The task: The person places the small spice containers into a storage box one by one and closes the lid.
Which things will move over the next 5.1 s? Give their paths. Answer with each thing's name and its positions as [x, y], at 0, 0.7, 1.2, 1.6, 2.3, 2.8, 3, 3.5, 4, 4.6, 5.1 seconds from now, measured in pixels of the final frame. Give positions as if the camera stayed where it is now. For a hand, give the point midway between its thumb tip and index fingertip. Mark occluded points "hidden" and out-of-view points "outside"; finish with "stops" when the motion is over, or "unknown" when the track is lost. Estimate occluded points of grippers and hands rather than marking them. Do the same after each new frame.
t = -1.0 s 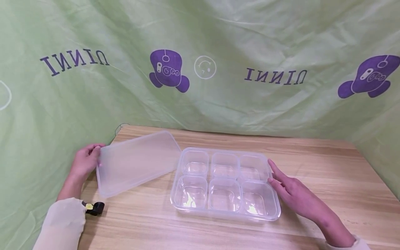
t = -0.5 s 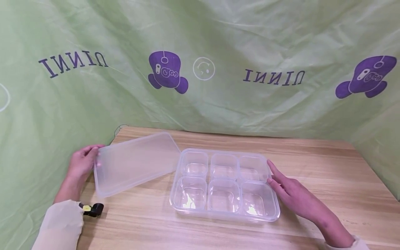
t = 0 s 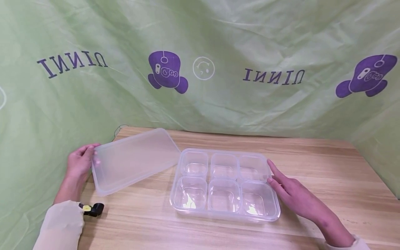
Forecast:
translucent rectangular plastic lid: [134, 160] [136, 152] [148, 149] [161, 155] [188, 169] [207, 177] [213, 177] [218, 177] [224, 178] stops
left hand: [97, 145] [95, 142] [106, 134] [121, 133] [150, 137] [167, 142] [172, 144] [177, 145] [185, 147] [187, 149] [198, 162]
right hand: [270, 170] [270, 171] [270, 170] [270, 171] [266, 164] [260, 163] [260, 163] [265, 163] [271, 164] [270, 166] [267, 166]

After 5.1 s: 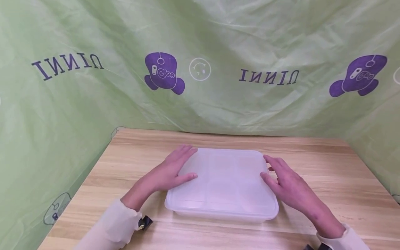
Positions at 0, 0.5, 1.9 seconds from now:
left hand: [196, 163] [203, 173] unknown

